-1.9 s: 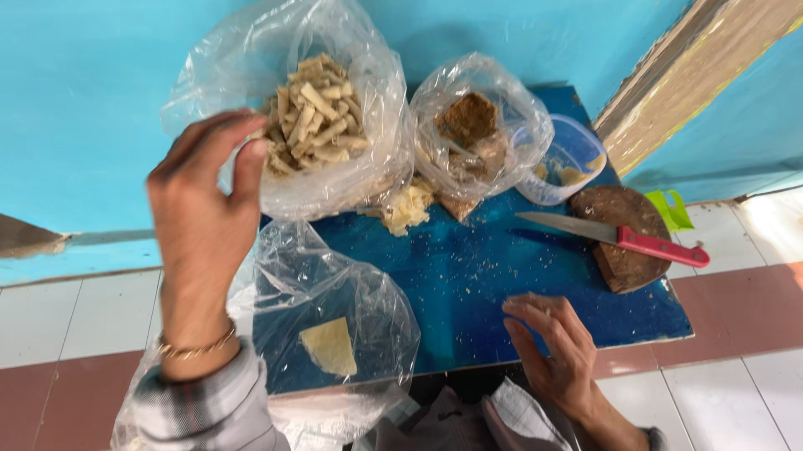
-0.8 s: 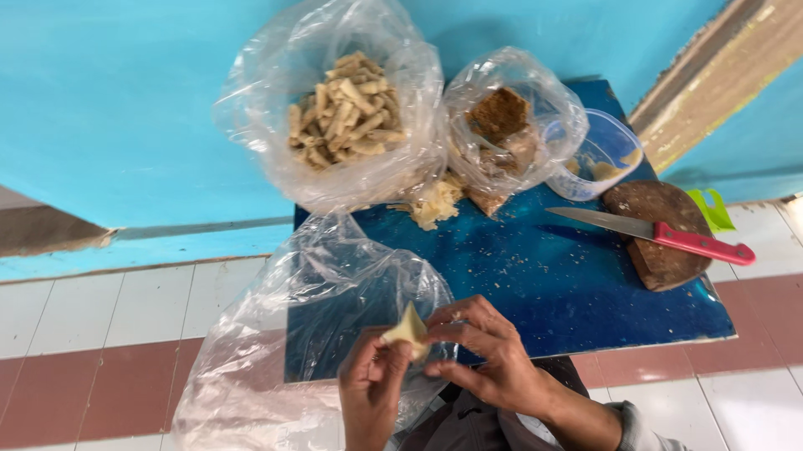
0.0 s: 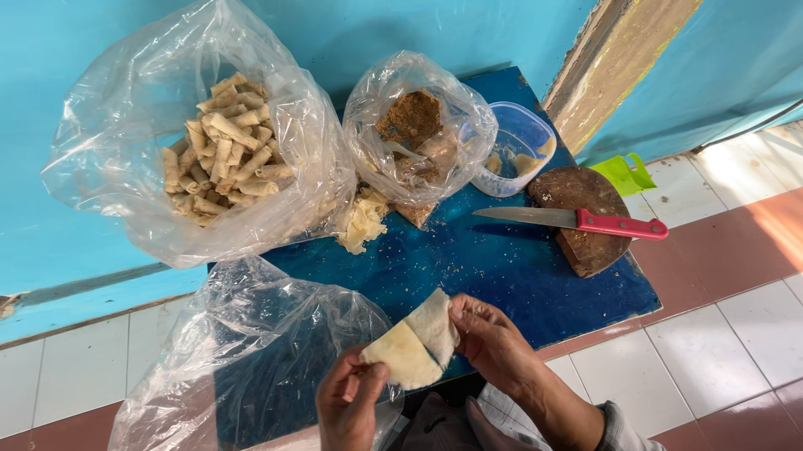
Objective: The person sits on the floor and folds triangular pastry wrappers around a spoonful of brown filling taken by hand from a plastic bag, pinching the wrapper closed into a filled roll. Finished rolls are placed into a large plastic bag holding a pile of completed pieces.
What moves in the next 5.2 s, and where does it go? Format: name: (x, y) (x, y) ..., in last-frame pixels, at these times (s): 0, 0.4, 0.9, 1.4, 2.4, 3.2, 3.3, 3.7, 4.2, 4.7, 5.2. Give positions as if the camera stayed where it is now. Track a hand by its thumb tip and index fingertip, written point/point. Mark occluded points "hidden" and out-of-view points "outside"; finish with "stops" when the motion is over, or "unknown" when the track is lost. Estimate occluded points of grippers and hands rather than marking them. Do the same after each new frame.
pale pastry wrapper: (401, 356) (350, 353) (408, 345) (424, 349) (378, 354) (374, 351) (395, 352) (422, 353) (433, 365) (470, 358) (462, 334)
pale pastry wrapper: (434, 322) (450, 299) stops
pale pastry wrapper: hidden hidden hidden hidden (498, 296) (456, 320) stops
left hand: (378, 368)/(379, 351) (337, 371)/(336, 353) (404, 354)/(403, 337) (431, 359)/(428, 353) (354, 359)/(359, 345) (363, 357)/(362, 350) (381, 359)/(380, 351) (416, 368)/(412, 354) (436, 371)/(425, 355) (453, 352)/(448, 344) (446, 343)/(442, 326)
right hand: (458, 308)/(452, 317) (473, 317)/(459, 304) (466, 319)/(461, 308) (440, 379)/(439, 347) (509, 299)/(504, 294) (448, 352)/(459, 324) (451, 349)/(463, 324) (468, 340)/(464, 325) (460, 367)/(460, 348) (472, 343)/(471, 333) (461, 319)/(461, 299)

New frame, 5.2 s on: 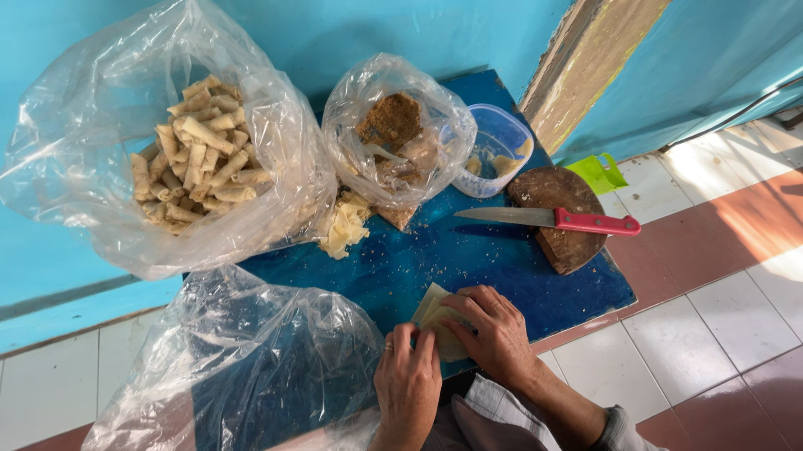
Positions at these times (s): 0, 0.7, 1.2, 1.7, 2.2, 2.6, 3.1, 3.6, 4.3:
left hand: (433, 346)/(427, 329) (441, 349)/(434, 332) (441, 350)/(435, 335) (444, 352)/(437, 339) (444, 354)/(439, 340) (445, 355)/(440, 341) stops
right hand: (446, 320)/(446, 301) (489, 201)/(486, 185) (481, 203)/(472, 181) (475, 199)/(484, 182) (467, 193)/(472, 173) (466, 195)/(477, 170) (474, 315)/(445, 316) (478, 309)/(443, 298) (475, 267)/(447, 259)

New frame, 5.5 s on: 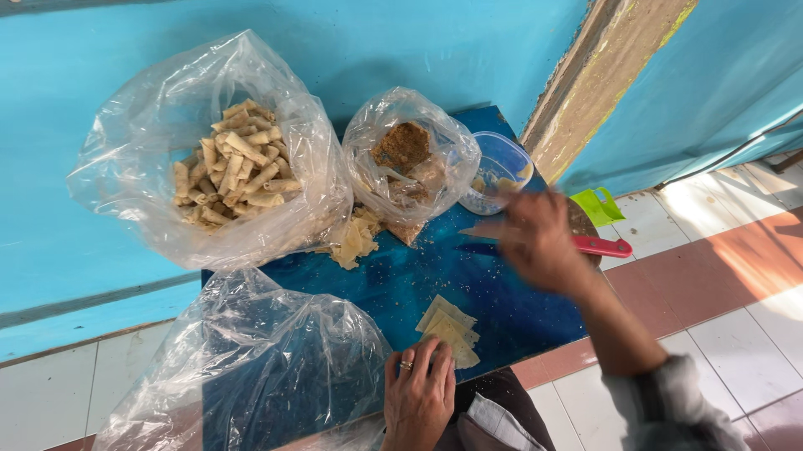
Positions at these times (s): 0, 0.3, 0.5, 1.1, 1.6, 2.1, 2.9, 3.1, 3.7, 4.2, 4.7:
small plastic spoon: (398, 175) (398, 175) (398, 175) (398, 175) (398, 175) (396, 171) (394, 165) (403, 158) (443, 235) (463, 341) (462, 349)
left hand: (449, 364)/(446, 348) (450, 367)/(445, 347) (451, 366)/(445, 346) (451, 368)/(446, 347) (452, 364)/(447, 346) (448, 355)/(443, 337) (440, 360)/(440, 341) (434, 363)/(435, 342) (399, 339)/(397, 324) (435, 358)/(434, 336) (436, 369)/(440, 347)
right hand: (507, 245)/(484, 233) (487, 308)/(441, 305) (469, 313)/(438, 298) (472, 306)/(440, 303) (476, 301)/(442, 304) (392, 178)/(395, 168) (408, 162)/(404, 161) (421, 157)/(420, 156) (472, 232)/(464, 231) (489, 352)/(483, 336) (495, 364)/(477, 343)

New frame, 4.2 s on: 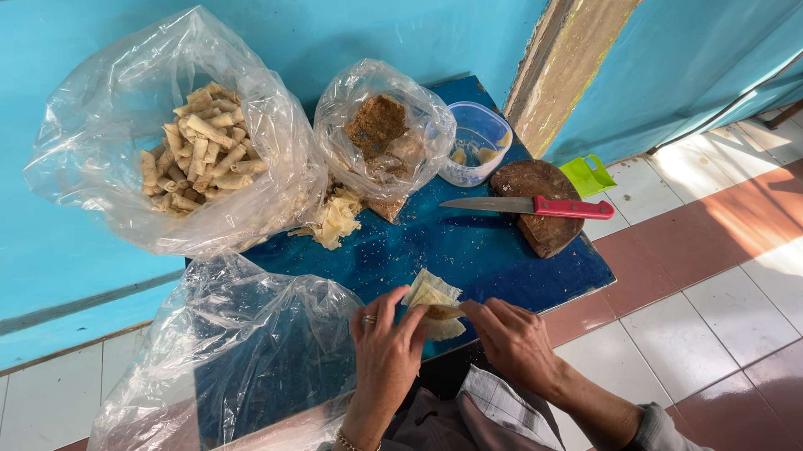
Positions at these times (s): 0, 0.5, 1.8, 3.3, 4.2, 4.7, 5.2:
pale pastry wrapper: (439, 322) (439, 322) (439, 322) (430, 319) (426, 313) stops
small plastic spoon: (448, 312) (449, 320) (384, 118) (383, 141) stops
left hand: (422, 330)/(420, 309) (424, 341)/(427, 320) (406, 323)/(401, 322) (421, 332)/(418, 324) (414, 321)/(419, 313) (421, 310)/(418, 309) (417, 314)/(418, 308)
right hand: (475, 320)/(467, 305) (482, 333)/(463, 313) (376, 140)/(370, 130) (442, 335)/(446, 319) (434, 318)/(430, 314) (435, 333)/(431, 319) (432, 311)/(437, 303)

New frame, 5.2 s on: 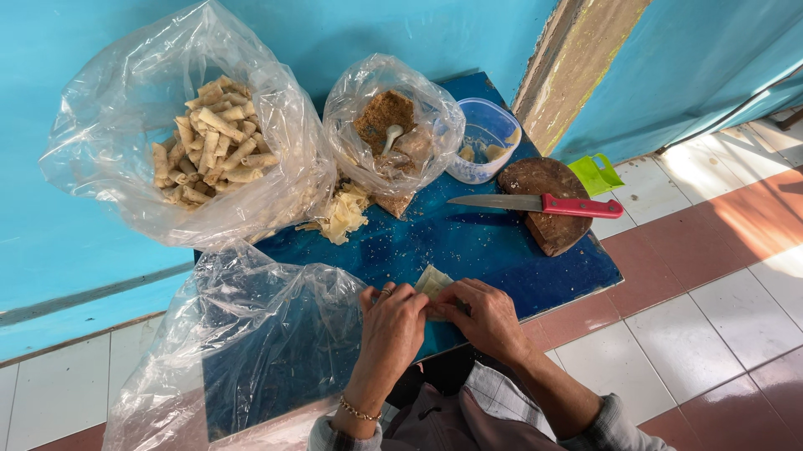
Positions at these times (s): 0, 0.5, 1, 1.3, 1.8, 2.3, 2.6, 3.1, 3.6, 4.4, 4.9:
pale pastry wrapper: (433, 304) (434, 301) (432, 300) (436, 298) (437, 294) (437, 283) (435, 281) (430, 285) (253, 195) hidden hidden
left hand: (423, 310)/(424, 304) (425, 300)/(428, 294) (420, 301)/(425, 298) (422, 309)/(428, 297) (421, 306)/(429, 289) (421, 299)/(428, 278) (421, 294)/(423, 278) (429, 290)/(423, 274) (349, 334)/(339, 318) (436, 321)/(431, 297) (436, 320)/(431, 296)
right hand: (438, 308)/(443, 300) (442, 309)/(443, 300) (442, 314)/(442, 304) (444, 305)/(443, 297) (447, 304)/(445, 296) (452, 295)/(443, 285) (444, 296)/(440, 278) (440, 295)/(436, 275) (299, 195)/(262, 175) (469, 187)/(478, 169) (479, 189)/(478, 175)

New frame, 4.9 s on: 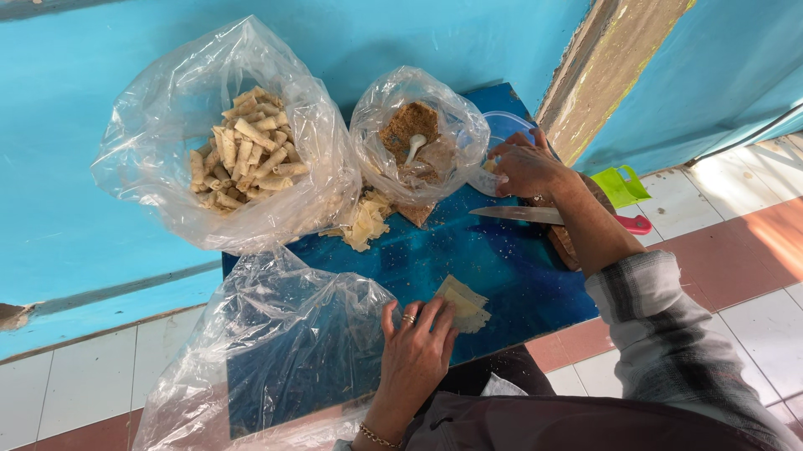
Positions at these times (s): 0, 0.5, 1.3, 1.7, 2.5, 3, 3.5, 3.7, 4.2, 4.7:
small plastic spoon: (415, 147) (415, 147) (415, 147) hidden hidden hidden (416, 147) (429, 179) (470, 309) (467, 316)
left hand: (455, 331)/(450, 306) (455, 333)/(446, 313) (455, 330)/(448, 313) (452, 333)/(447, 311) (438, 321)/(432, 310) (439, 322)/(433, 313) (438, 321)/(434, 312) (436, 319)/(434, 307) (443, 332)/(443, 311) (442, 333)/(437, 316)
right hand: (501, 200)/(500, 185) (489, 289)/(463, 284) (467, 238)/(448, 215) (415, 132)/(412, 131) (409, 142)/(412, 134) (399, 139)/(398, 138) (436, 145)/(434, 145) (459, 180)/(457, 181) (500, 313)/(488, 300) (505, 325)/(488, 306)

